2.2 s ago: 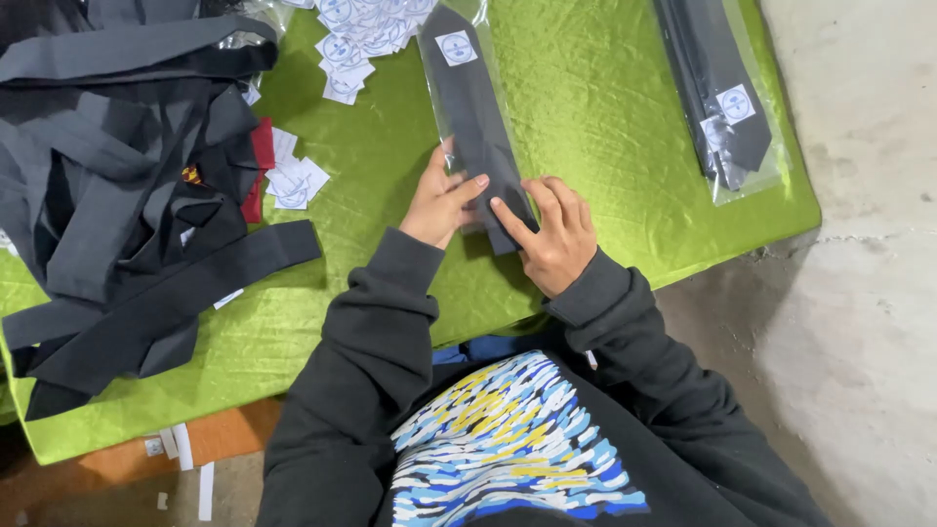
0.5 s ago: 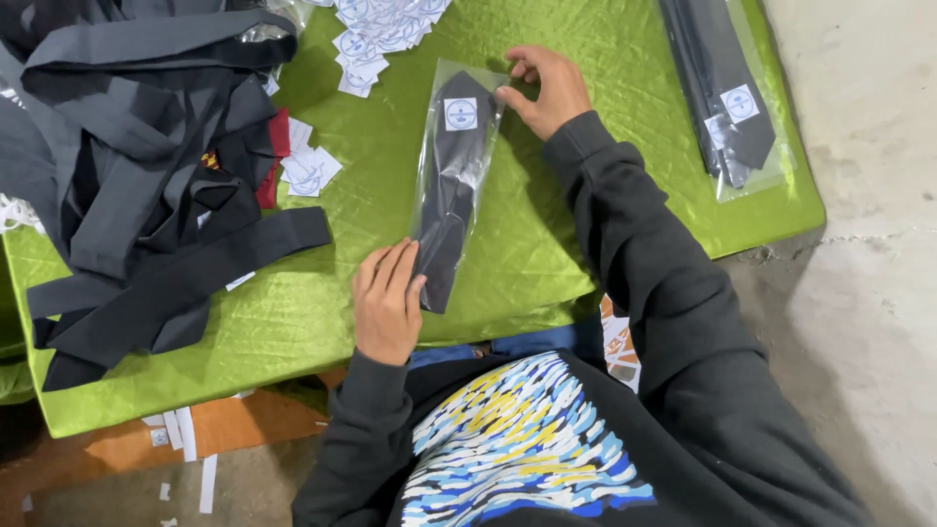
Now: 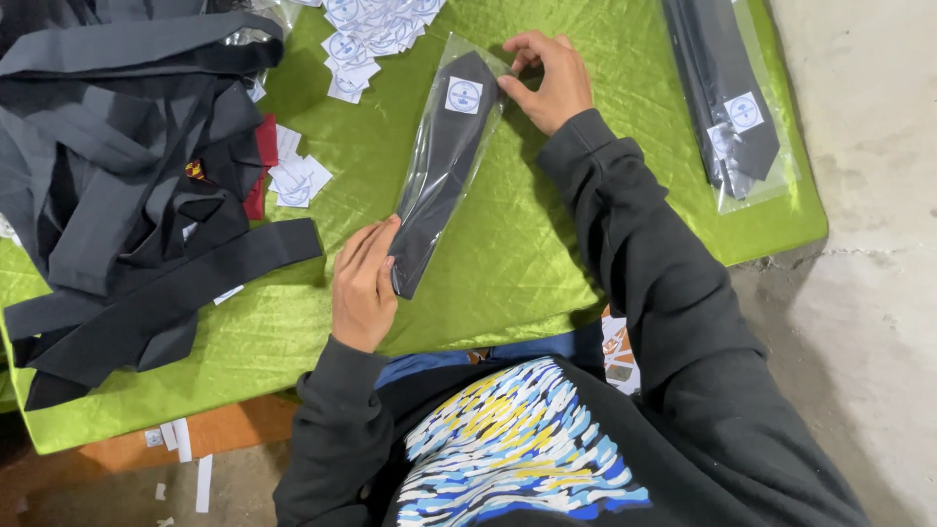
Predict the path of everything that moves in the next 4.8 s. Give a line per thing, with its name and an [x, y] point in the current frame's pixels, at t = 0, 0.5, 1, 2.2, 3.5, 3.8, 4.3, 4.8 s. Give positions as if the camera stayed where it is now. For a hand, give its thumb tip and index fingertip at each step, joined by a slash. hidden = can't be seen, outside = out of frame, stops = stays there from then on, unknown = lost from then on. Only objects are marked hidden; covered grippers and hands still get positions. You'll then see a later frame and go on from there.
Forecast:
dark tie in clear plastic sleeve: [442, 170] [453, 159] [463, 156] [468, 147] [437, 180] [437, 180] [458, 150] [457, 144]
left hand: [385, 252]/[396, 220] [432, 262]/[423, 230] [442, 268]/[430, 224] [442, 270]/[433, 233] [325, 260]/[329, 231] [356, 257]/[313, 223] [379, 254]/[354, 223] [415, 267]/[412, 240]
right hand: [501, 75]/[506, 52] [505, 97]/[498, 79] [429, 196]/[404, 149] [406, 251]/[371, 212] outside [518, 43]/[524, 32] [536, 32]/[547, 40] [396, 281]/[348, 247]

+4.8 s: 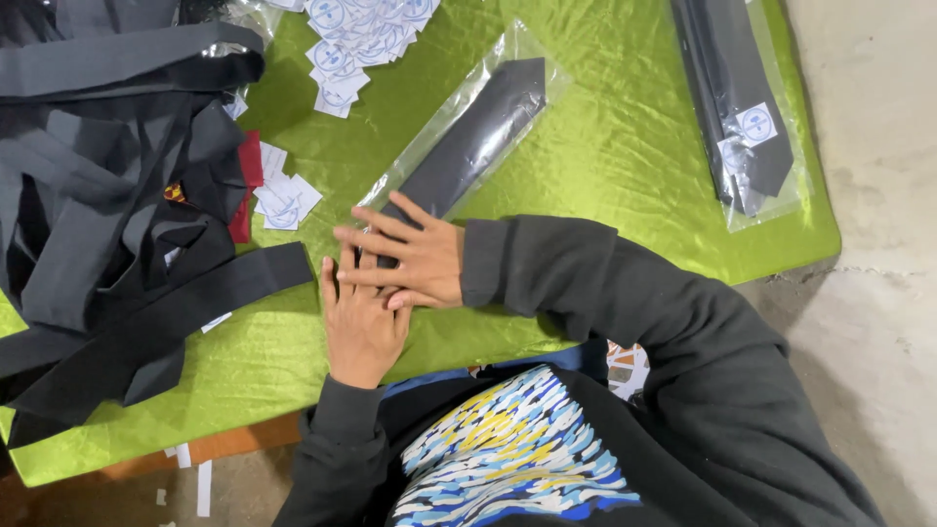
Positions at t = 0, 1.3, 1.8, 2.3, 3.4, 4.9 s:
dark tie in clear plastic sleeve: [451, 161] [459, 159] [449, 169] [460, 169] [433, 178] [439, 180]
left hand: [408, 289]/[405, 261] [410, 286]/[380, 240] [417, 287]/[415, 250] [402, 284]/[389, 248] [368, 287]/[324, 250] [421, 290]/[407, 264]
right hand: [388, 309]/[337, 274] [382, 310]/[339, 277] [485, 79]/[471, 38] [552, 25]/outside [505, 62]/[512, 41] [483, 69]/[472, 34]

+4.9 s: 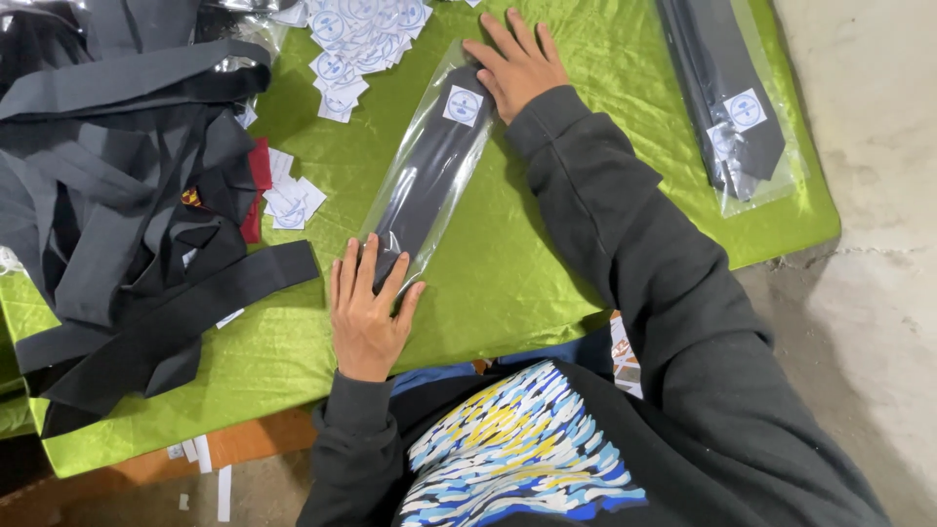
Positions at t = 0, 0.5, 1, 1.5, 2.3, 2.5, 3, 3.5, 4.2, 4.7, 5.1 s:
dark tie in clear plastic sleeve: [433, 174] [430, 186] [544, 83] [681, 39] [653, 32] stops
loose dark grey necktie: [135, 76] [135, 76] [135, 76] [135, 76] [135, 76] [135, 76] [144, 76] [292, 89] [296, 114] [292, 109] [327, 95]
left hand: [421, 282]/[406, 257] [353, 300]/[398, 256] [357, 272]/[341, 248] [368, 273]/[355, 255] [370, 273]/[358, 254] [371, 271]/[357, 251] [299, 77]/[246, 89] [367, 66]/[361, 78] [112, 125]/[123, 117] [114, 108]/[201, 148] [443, 95]/[464, 143]
right hand: [477, 72]/[465, 40] [420, 183]/[408, 139] [608, 65]/[603, 74] [676, 72]/[706, 30] [462, 91]/[477, 31] [462, 101]/[467, 50] [458, 99]/[462, 50] [428, 118]/[425, 48] [513, 99]/[501, 81] [525, 57]/[538, 46] [472, 128]/[484, 111]

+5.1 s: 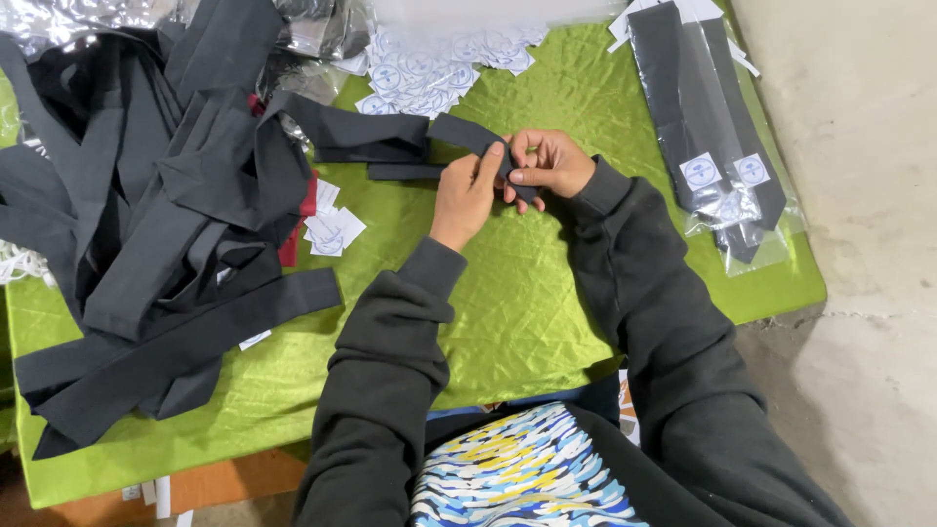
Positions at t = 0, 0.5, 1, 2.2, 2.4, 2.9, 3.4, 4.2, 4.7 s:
loose dark grey necktie: [381, 136] [378, 133] [369, 144] [377, 145] [368, 144] [397, 175] [411, 166] [424, 172] [435, 177]
left hand: [492, 147]/[503, 190] [372, 112]/[369, 91] [411, 134]/[430, 128] [467, 137]/[454, 145] [435, 129]/[409, 135] [516, 167]/[487, 164] [456, 136]/[448, 103] [467, 138]/[483, 117] [496, 149]/[507, 131]
right hand: [508, 178]/[520, 164] [520, 149]/[531, 142] [518, 168]/[511, 151] [532, 128]/[528, 155] [548, 116]/[533, 141] [521, 151]/[505, 116] [513, 159]/[517, 164] [567, 162]/[505, 94] [511, 139]/[506, 142]

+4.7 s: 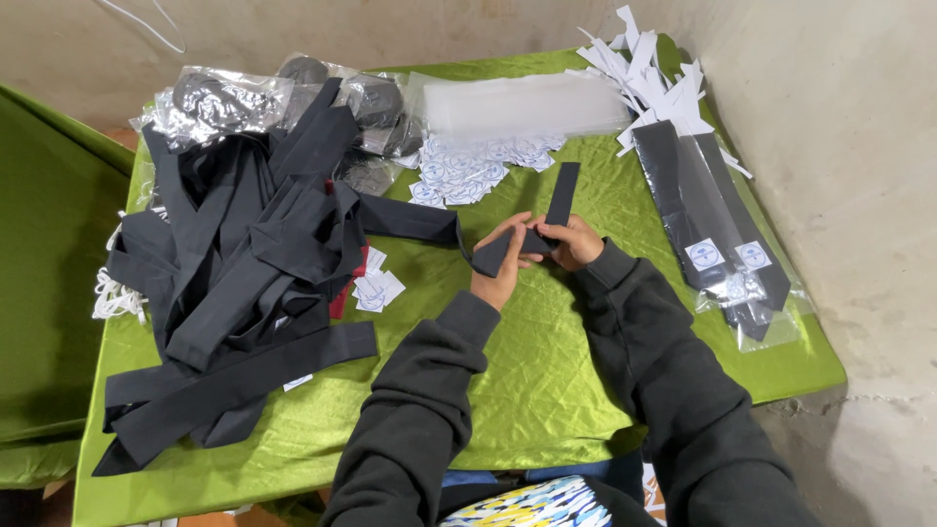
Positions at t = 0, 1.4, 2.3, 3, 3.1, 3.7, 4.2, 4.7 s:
loose dark grey necktie: [468, 246] [466, 258] [438, 272] [452, 278] [459, 267] [473, 254] [494, 247] [512, 236]
left hand: [521, 225]/[530, 213] [508, 226]/[532, 230] [502, 223]/[497, 201] [521, 231]/[511, 233] [515, 227]/[509, 221] [509, 228]/[511, 217] [520, 232]/[517, 220] [504, 227]/[504, 216]
right hand: [534, 219]/[530, 222] [540, 237]/[516, 214] [537, 229]/[518, 216] [526, 224]/[519, 222] [560, 202]/[545, 220] [526, 227]/[519, 213] [543, 207]/[544, 213] [553, 204]/[536, 212]

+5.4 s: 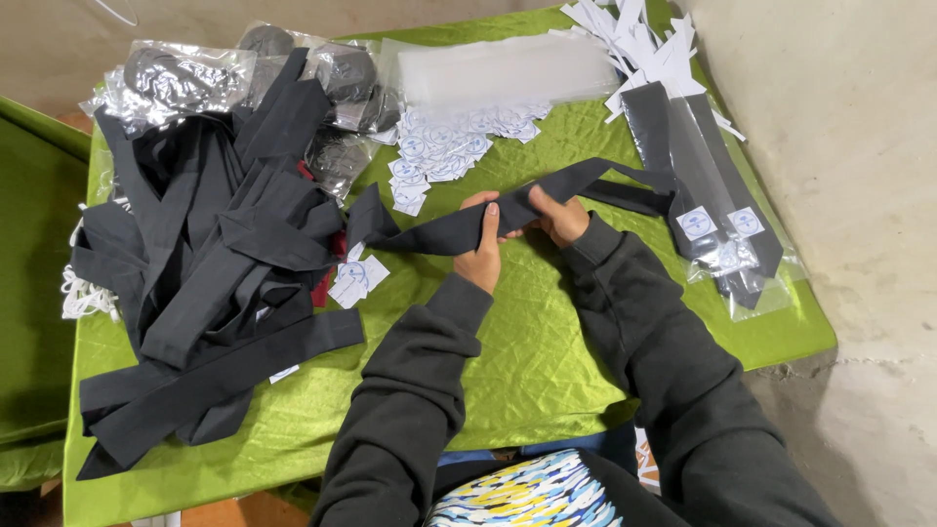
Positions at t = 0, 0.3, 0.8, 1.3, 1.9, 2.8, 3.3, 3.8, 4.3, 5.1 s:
left hand: [493, 205]/[493, 192] [499, 207]/[501, 195] [512, 213]/[510, 195] [509, 208]/[506, 192] [516, 214]/[512, 198] [520, 212]/[515, 188] [522, 215]/[515, 192] [533, 220]/[522, 192] stops
right hand: [527, 189]/[523, 198] [541, 171]/[520, 199] [506, 214]/[503, 223] [532, 184]/[527, 179] [535, 183]/[529, 194] [517, 206]/[518, 200] [522, 192]/[526, 193] [531, 180]/[526, 194] [520, 209]/[522, 203] [528, 181]/[531, 189]

